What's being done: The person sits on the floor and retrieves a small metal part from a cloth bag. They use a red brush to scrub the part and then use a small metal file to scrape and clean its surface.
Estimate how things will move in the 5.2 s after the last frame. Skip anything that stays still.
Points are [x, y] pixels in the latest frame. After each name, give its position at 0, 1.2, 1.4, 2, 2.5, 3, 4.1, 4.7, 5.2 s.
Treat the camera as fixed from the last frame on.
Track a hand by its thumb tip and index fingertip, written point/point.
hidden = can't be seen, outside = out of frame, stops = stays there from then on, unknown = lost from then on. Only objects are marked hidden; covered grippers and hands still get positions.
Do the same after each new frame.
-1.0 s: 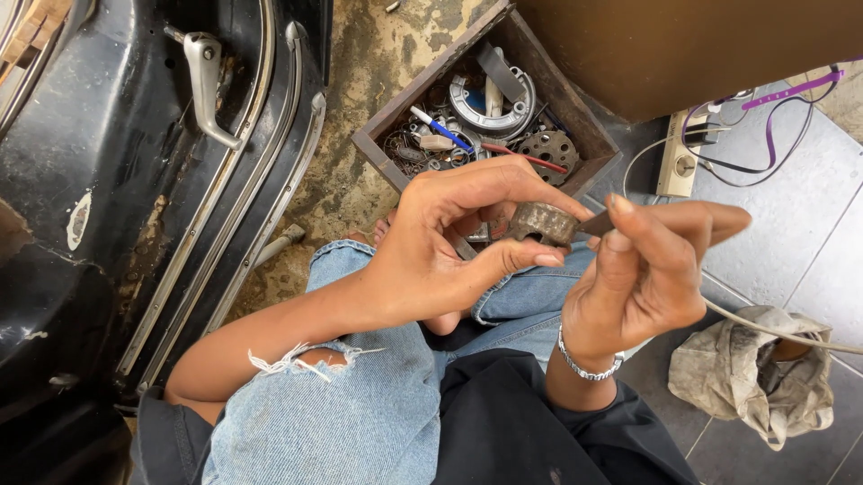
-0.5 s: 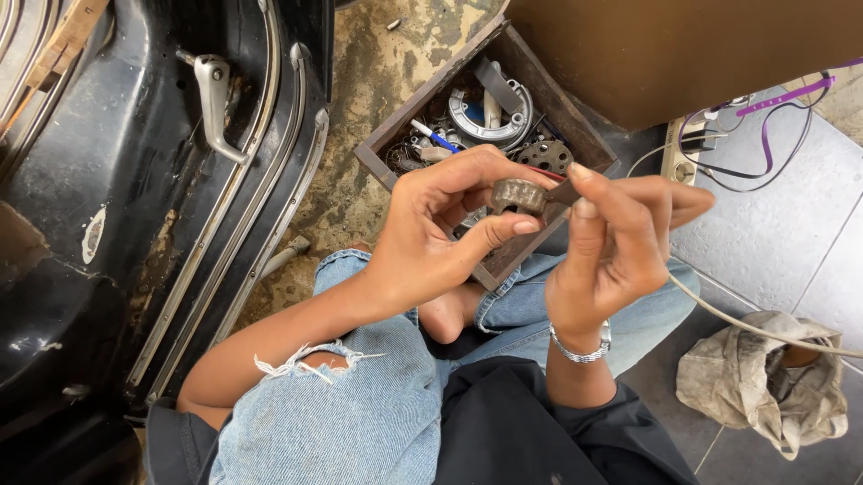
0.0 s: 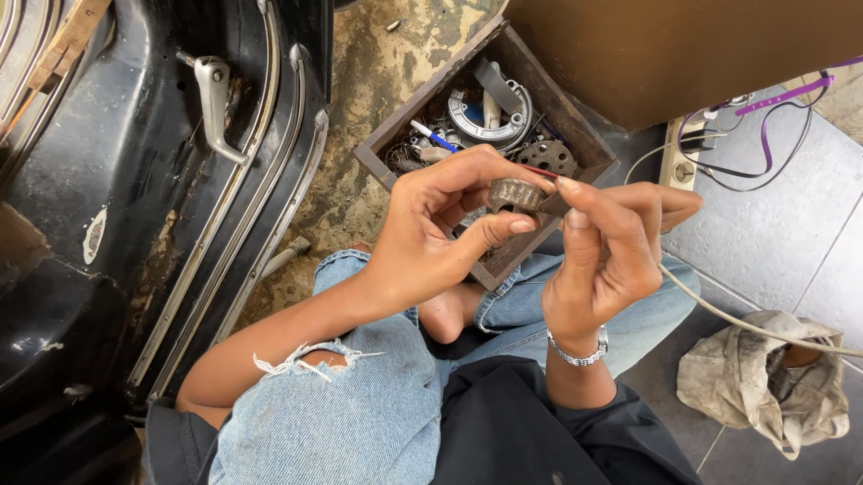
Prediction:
small round metal part: [516, 198] [515, 205] [513, 204] [512, 204] [515, 203] [518, 207] [534, 227] [530, 214] [523, 208]
small flat metal file: [556, 205] [620, 210] [615, 215] [611, 218] [624, 206] [624, 205] [581, 227] [568, 212] [561, 203]
left hand: [526, 230]/[539, 191] [525, 234]/[540, 199] [526, 235]/[541, 201] [525, 237]/[540, 202] [525, 233]/[541, 197] [528, 235]/[540, 201] [538, 265]/[556, 228] [534, 248]/[549, 215] [528, 237]/[545, 201]
right hand: [574, 210]/[559, 188] [578, 204]/[540, 193] [583, 213]/[537, 202] [578, 210]/[537, 199] [577, 197]/[538, 184] [573, 208]/[535, 180] [601, 212]/[596, 221] [583, 187]/[575, 208] [578, 174]/[567, 193]

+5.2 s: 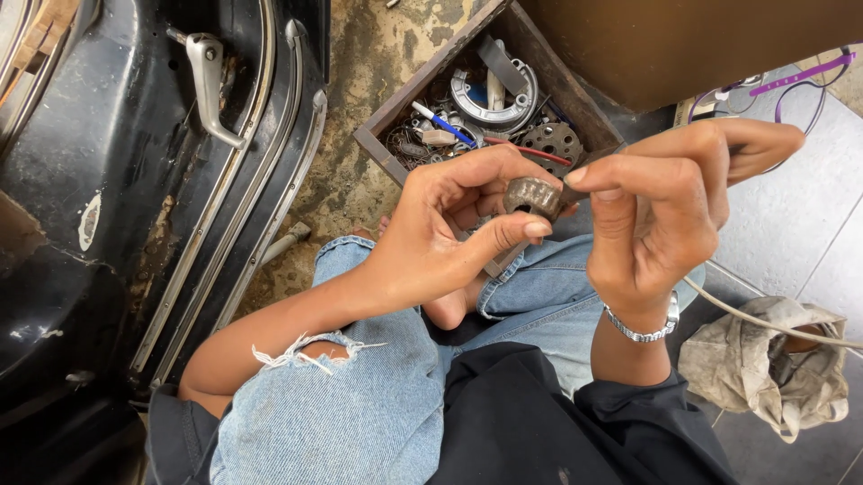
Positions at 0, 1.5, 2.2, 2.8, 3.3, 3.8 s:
small round metal part: [533, 199] [534, 181] [547, 204] [541, 208] [541, 213] [542, 215]
small flat metal file: [573, 194] [571, 171] [610, 202] [590, 206] stops
left hand: [538, 230]/[557, 192] [540, 210]/[554, 176] [549, 252]/[571, 196] [552, 257]/[567, 198] stops
right hand: [593, 163]/[579, 184] [588, 151]/[570, 161] [640, 193]/[635, 192] [613, 204]/[609, 203] [617, 209]/[610, 209] [613, 209]/[604, 208]

